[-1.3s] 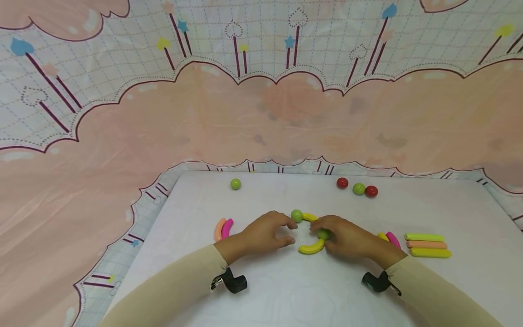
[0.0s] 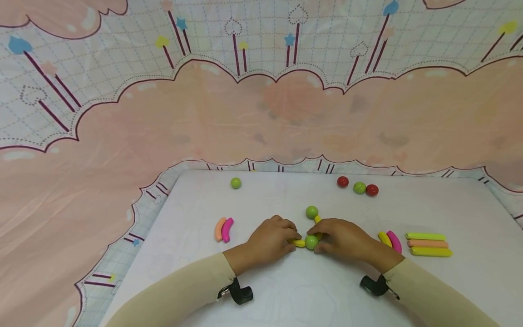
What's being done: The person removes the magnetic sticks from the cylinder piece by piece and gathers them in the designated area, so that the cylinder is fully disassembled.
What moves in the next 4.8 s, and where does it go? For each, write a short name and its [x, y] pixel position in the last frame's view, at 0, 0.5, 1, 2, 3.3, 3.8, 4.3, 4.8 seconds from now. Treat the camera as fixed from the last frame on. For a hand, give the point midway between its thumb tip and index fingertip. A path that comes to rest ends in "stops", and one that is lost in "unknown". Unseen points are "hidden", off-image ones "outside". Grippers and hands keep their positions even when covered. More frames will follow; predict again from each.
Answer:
yellow curved magnetic stick: [297, 243] [293, 242] [290, 238] [287, 236] [251, 219] [235, 217] [221, 218] [212, 221]
left hand: [292, 243] [289, 242] [287, 237] [287, 237] [250, 221] [234, 218] [221, 219] [212, 222]

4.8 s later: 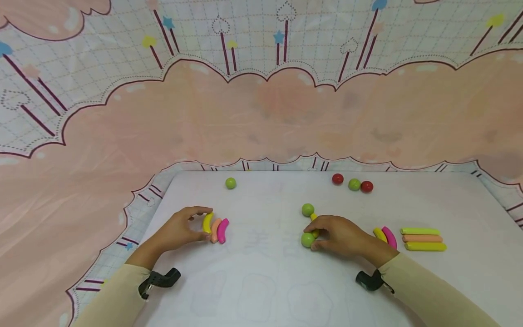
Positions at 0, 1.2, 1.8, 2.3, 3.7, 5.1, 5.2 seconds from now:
green magnetic ball: [307, 239] [307, 240] [307, 240] [307, 240] [307, 240] [289, 227] [287, 224]
left hand: [207, 224] [209, 229] [234, 224] [264, 238] [303, 241] [285, 228] [282, 225]

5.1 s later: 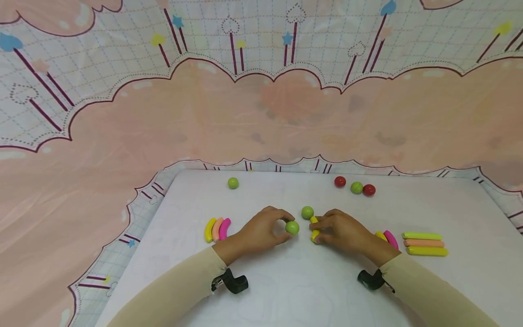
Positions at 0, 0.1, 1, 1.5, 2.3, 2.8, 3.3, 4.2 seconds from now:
green magnetic ball: [292, 228] [289, 225] [264, 198] [253, 189] [232, 179] [225, 178] [220, 179] [220, 183]
left hand: [287, 229] [285, 226] [260, 200] [248, 190] [228, 180] [220, 178] [215, 179] [216, 183]

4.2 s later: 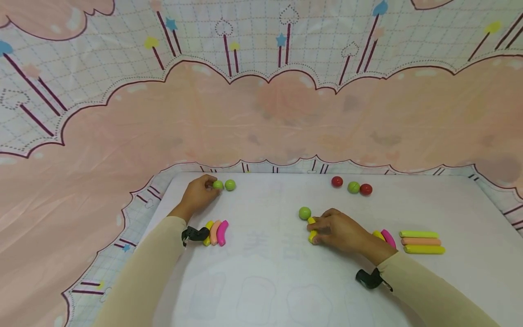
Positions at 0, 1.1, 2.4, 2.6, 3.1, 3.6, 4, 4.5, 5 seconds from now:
green magnetic ball: [305, 213] [305, 213] [305, 213] [305, 213] [305, 213] [305, 212] [304, 213] [302, 210] [290, 199]
left hand: [213, 185] [227, 174] [282, 203] [287, 206] [294, 210] [300, 212] [300, 213] [297, 210] [285, 199]

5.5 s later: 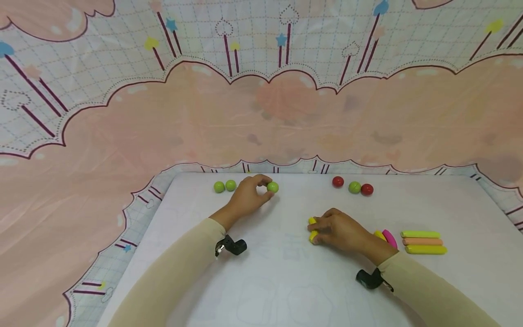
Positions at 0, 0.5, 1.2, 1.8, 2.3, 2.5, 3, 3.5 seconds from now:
green magnetic ball: [273, 187] [256, 179] [227, 172] [210, 173] [205, 181] [207, 183] [208, 187] [208, 188]
left hand: [267, 187] [251, 179] [221, 173] [204, 173] [199, 180] [200, 183] [201, 188] [201, 188]

